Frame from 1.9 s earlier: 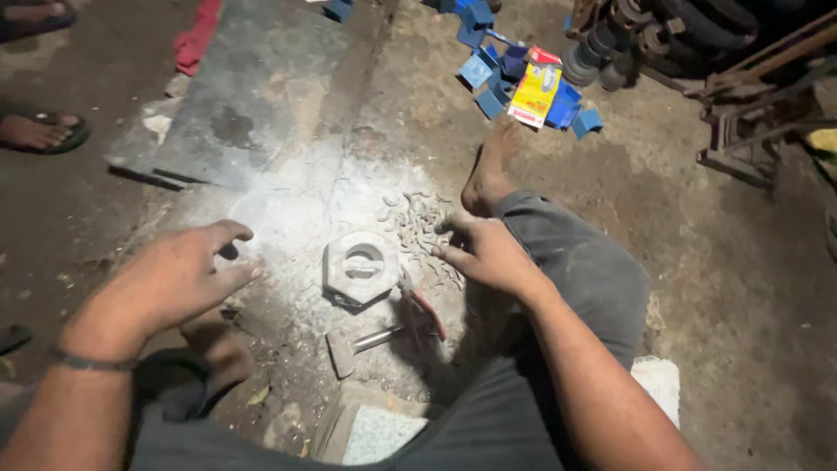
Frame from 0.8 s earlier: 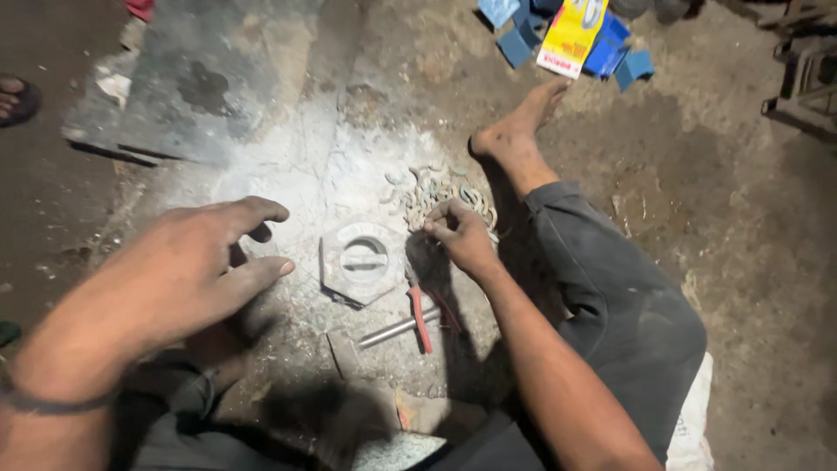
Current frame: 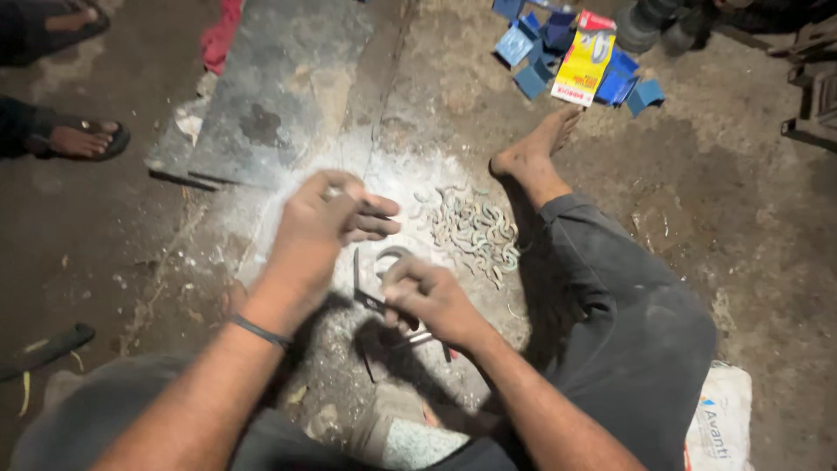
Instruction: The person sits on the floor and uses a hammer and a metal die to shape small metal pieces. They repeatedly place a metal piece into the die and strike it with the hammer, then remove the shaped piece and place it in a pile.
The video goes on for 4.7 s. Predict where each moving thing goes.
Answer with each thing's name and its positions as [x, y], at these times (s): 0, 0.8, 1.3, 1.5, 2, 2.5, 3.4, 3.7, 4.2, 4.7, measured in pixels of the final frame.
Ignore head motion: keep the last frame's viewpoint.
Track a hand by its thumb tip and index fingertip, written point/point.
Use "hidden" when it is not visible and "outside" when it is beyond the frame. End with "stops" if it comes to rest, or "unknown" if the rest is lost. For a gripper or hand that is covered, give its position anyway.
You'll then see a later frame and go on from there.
small steel hammer: [412, 341] [393, 350] [402, 304] [403, 281] [395, 282] [400, 278] [399, 295] [390, 299] [390, 296] [393, 288]
small curved metal piece: [351, 200] [296, 271] [354, 280] [357, 278] stops
left hand: [362, 194]/[367, 191] [269, 277]/[283, 269] [338, 284]/[345, 287] [338, 276]/[343, 276] [348, 276]/[348, 275] [343, 277]/[345, 269] [350, 281]/[349, 277] stops
right hand: [392, 289]/[392, 292] [409, 361]/[412, 351] [394, 326]/[395, 335] [396, 311]/[415, 333] [380, 304]/[380, 299] [396, 307]/[393, 305] [393, 313]/[398, 318] [391, 319]/[397, 321] [391, 315]/[394, 315] [395, 315]/[407, 325]

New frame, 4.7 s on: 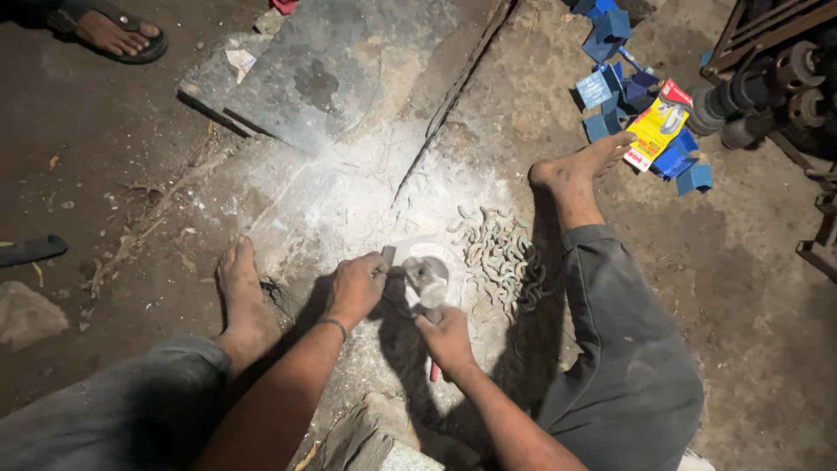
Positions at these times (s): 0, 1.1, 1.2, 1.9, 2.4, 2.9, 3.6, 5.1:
small steel hammer: [429, 292] [411, 378] stops
small curved metal piece: [394, 272] hidden hidden hidden [427, 264] [415, 258] [331, 126] hidden
left hand: [383, 272]/[384, 267] [424, 345]/[421, 313] [396, 316]/[393, 286] [390, 285]/[375, 260] [436, 265]/[424, 274] [414, 249]/[402, 253] [316, 130]/[311, 120] [301, 213]/[296, 181]
right hand: [417, 318]/[426, 329] [459, 294]/[471, 292] [443, 315]/[453, 305] [447, 301]/[455, 296] [429, 274]/[433, 262] [410, 279]/[404, 274] [426, 291]/[422, 290] [726, 379]/[701, 378]

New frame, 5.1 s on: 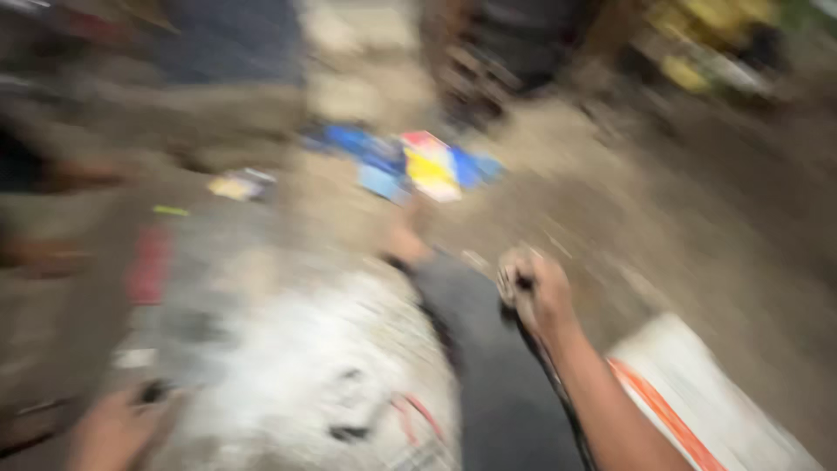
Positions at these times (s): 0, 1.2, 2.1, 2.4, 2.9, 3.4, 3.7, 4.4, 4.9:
small steel hammer: [382, 453] [382, 453] [382, 453] [382, 453] [382, 453] [382, 453] [382, 453] [351, 417] [324, 387]
small curved metal piece: hidden hidden hidden hidden [357, 302] [283, 311] [213, 320] hidden hidden
left hand: [188, 393]/[177, 376] [171, 351]/[174, 346] [233, 367]/[211, 340] [240, 369]/[227, 340] [255, 380]/[245, 360] [300, 335]/[299, 307] [223, 322]/[221, 312] [265, 348]/[258, 336] [319, 376]/[321, 374]
right hand: [523, 263]/[514, 276] [423, 250]/[425, 244] [399, 285]/[402, 277] [381, 308]/[379, 298] [356, 304]/[361, 300] [339, 341]/[340, 347] [355, 349]/[364, 348] [420, 414]/[424, 403] [333, 244]/[333, 234]

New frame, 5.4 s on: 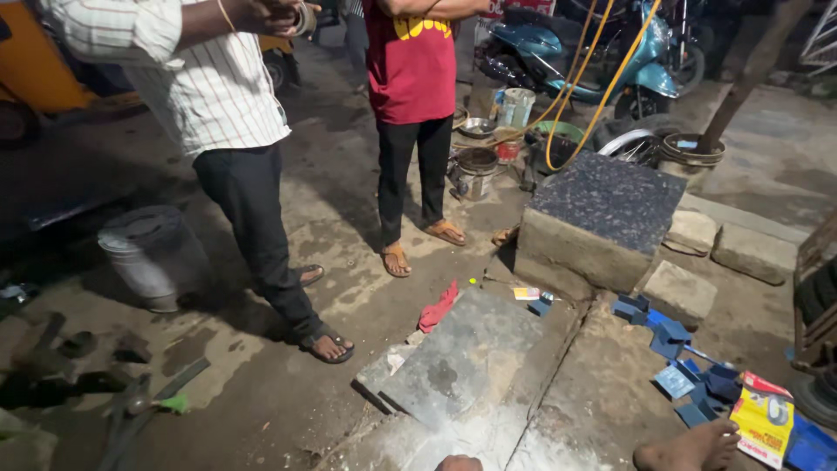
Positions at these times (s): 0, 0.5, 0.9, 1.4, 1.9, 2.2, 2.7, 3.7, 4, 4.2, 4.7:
left hand: outside/[478, 469] [443, 446]/[449, 441] [446, 469]/outside outside outside outside outside [442, 469]/[449, 454] outside/[443, 462] outside/[442, 461] outside/[454, 469]
right hand: [630, 351]/[640, 350] [709, 397]/[732, 413] [574, 404]/[580, 404] outside outside outside outside outside outside outside outside

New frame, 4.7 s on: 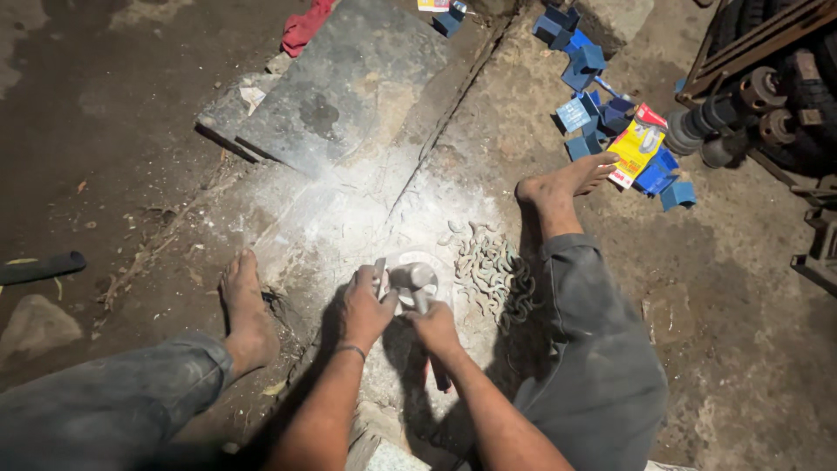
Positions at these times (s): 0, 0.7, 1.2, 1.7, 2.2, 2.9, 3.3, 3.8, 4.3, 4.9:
small steel hammer: [420, 293] [463, 267] [454, 276] [431, 296] [451, 320] [416, 319] stops
large hexagonal metal nut die: [415, 281] [415, 281] [415, 281] [415, 281] [415, 281] [409, 260] [427, 237] [429, 239] [422, 245] [423, 278]
left hand: [393, 291]/[378, 273] [400, 291]/[398, 291] [398, 300]/[398, 294] [402, 300]/[401, 293] [344, 274]/[344, 266] [331, 275]/[330, 268] [391, 282]/[394, 277] [382, 286]/[381, 283] [376, 283]/[378, 281] [314, 262]/[306, 261]
right hand: [410, 312]/[415, 315] [437, 293]/[445, 315] [438, 309]/[443, 320] [425, 315]/[432, 314] [435, 321]/[455, 322] [388, 300]/[407, 284] [444, 241]/[451, 264] [441, 238]/[446, 257] [431, 248]/[442, 268] [384, 297]/[414, 295]

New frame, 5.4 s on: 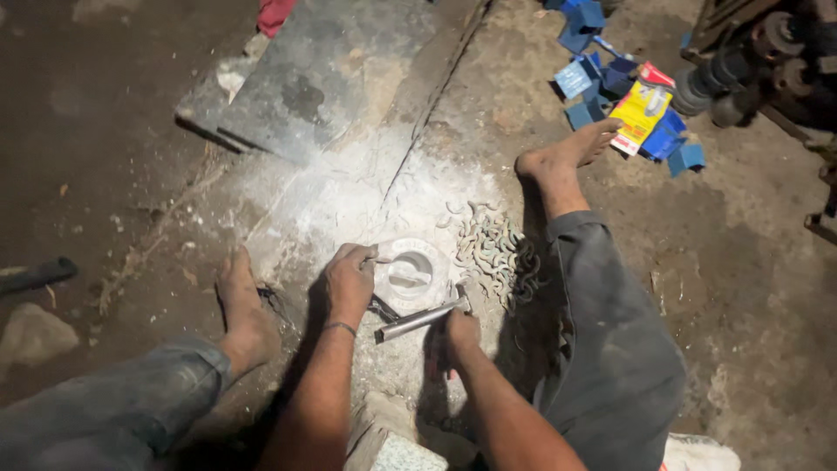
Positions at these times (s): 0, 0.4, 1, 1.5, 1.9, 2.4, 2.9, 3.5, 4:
small steel hammer: [429, 317] [440, 332] [419, 272] [428, 278] [405, 278] [407, 279] [419, 274] [422, 263] [423, 249]
left hand: [370, 260]/[373, 251] [365, 267]/[368, 258] [371, 258]/[374, 226] [369, 256]/[370, 229] [363, 263]/[368, 222] [367, 265]/[362, 221] [365, 262]/[361, 231] [369, 265]/[369, 261] [371, 264]/[371, 259]
right hand: [456, 306]/[457, 317] [456, 305]/[456, 312] [407, 278]/[412, 295] [415, 284]/[419, 288] [397, 283]/[411, 287] [396, 281]/[407, 285] [407, 284]/[414, 288] [408, 275]/[414, 288] [416, 276]/[422, 268]

